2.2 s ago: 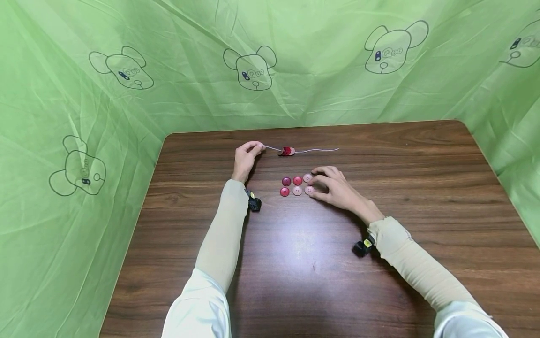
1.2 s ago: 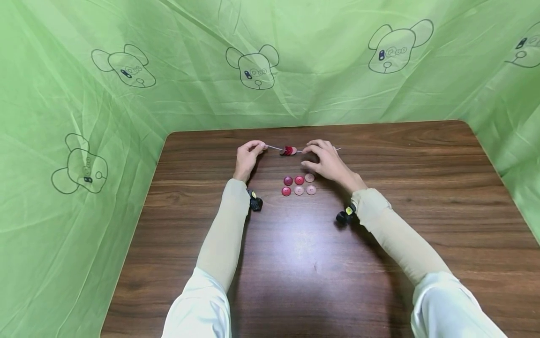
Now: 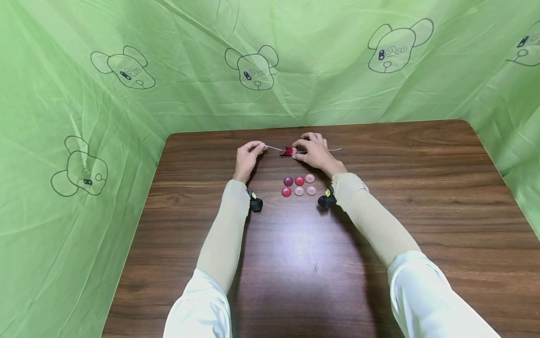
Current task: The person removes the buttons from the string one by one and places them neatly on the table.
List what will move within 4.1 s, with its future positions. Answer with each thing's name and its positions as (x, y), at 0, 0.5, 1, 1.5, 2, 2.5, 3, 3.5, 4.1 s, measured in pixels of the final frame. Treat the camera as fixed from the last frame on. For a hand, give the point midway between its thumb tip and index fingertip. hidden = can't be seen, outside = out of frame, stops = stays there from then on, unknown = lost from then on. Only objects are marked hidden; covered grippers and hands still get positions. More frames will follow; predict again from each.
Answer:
light pink button: (294, 151) (294, 151) (300, 151) (310, 151) (318, 151) (324, 150) (332, 150) (339, 149) hidden
right hand: (292, 151) (293, 152) (300, 151) (311, 151) (319, 150) (325, 150) (332, 149) (340, 148) unknown

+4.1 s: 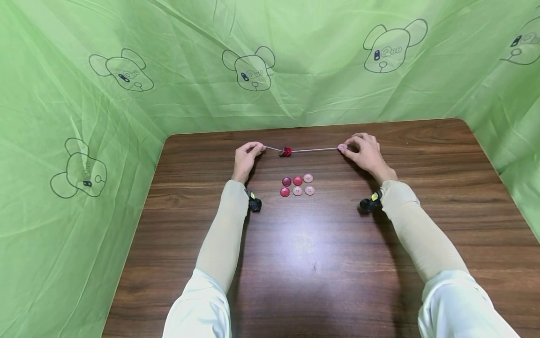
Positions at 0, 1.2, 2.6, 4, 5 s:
light pink button: hidden (342, 149) (324, 171) (320, 176) (320, 177)

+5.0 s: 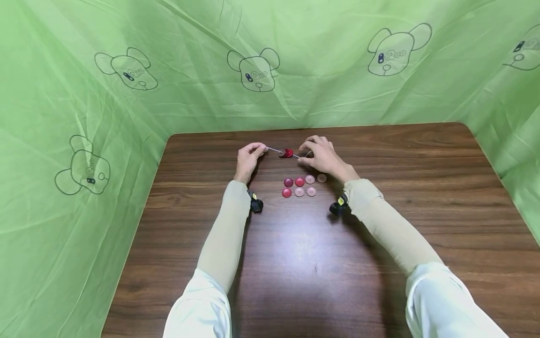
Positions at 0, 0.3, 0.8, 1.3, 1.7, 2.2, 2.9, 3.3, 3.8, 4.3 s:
red button: (289, 153) (289, 153) (290, 152) (291, 152) (296, 152) (306, 151) (318, 150) (324, 150) (332, 149) (338, 149)
thin pale string: (298, 157) (295, 156) (276, 151) (277, 151) (279, 151) (297, 152) (302, 152) stops
right hand: (299, 156) (294, 154) (289, 153) (289, 153) (296, 153) (307, 152) (319, 152) (325, 151) (332, 151) (339, 150)

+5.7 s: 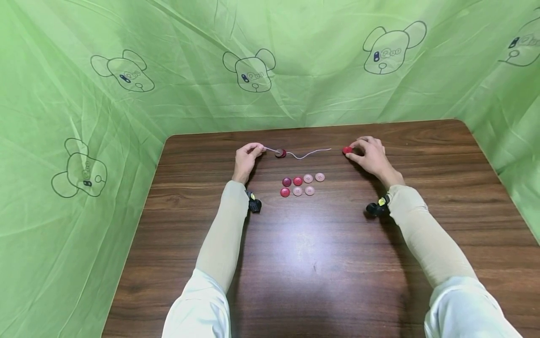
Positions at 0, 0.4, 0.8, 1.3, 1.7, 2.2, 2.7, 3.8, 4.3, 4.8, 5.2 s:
red button: (347, 150) (346, 153) (342, 157) (334, 168) (328, 178) (323, 188) stops
thin pale string: (298, 158) (298, 158) (298, 158) (298, 158) (298, 158) (298, 158) (298, 158) (297, 158) (295, 156) (292, 155) (273, 151)
right hand: (350, 151) (348, 154) (344, 158) (335, 170) (329, 181) (324, 189) (323, 191) (307, 164) (293, 158) (285, 154) (281, 152)

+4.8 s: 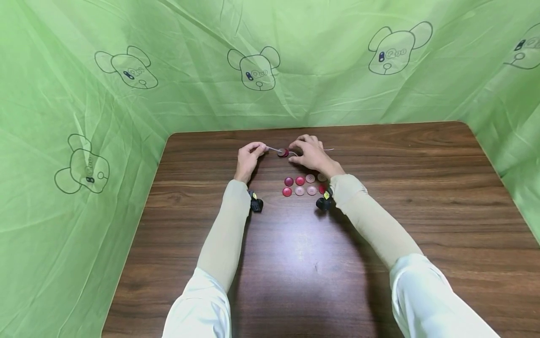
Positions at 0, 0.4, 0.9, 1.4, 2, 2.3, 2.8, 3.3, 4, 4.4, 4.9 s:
dark magenta button: (286, 153) (286, 152) (287, 152) (290, 152) (299, 152) (304, 152) (313, 151) (320, 151) (331, 150) (338, 149) (344, 149)
thin pale string: (294, 154) (276, 150) (276, 150) (277, 150) (291, 152) (295, 152) (299, 151) (301, 152) stops
right hand: (288, 153) (284, 151) (285, 152) (289, 152) (299, 153) (304, 153) (313, 152) (322, 152) (332, 151) (341, 149) (346, 150)

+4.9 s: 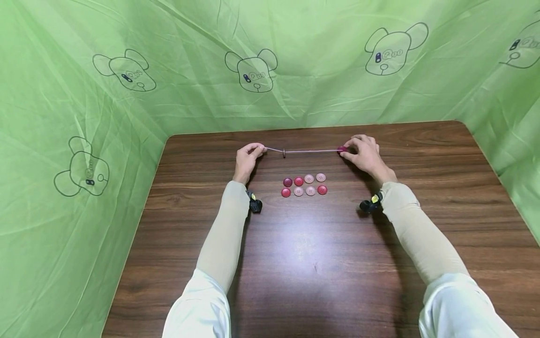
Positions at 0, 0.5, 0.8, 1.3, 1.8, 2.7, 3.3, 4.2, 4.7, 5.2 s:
dark magenta button: (342, 149) (344, 149) (346, 150) (345, 153) (335, 166) (333, 176) (332, 177) hidden hidden hidden
thin pale string: (302, 151) (302, 151) (292, 161) (292, 161) (291, 161) (291, 162) (292, 162) (290, 160) (282, 154) (279, 154)
right hand: (344, 150) (347, 150) (349, 150) (346, 155) (336, 169) (334, 178) (334, 175) (297, 155) (282, 153) (273, 153)

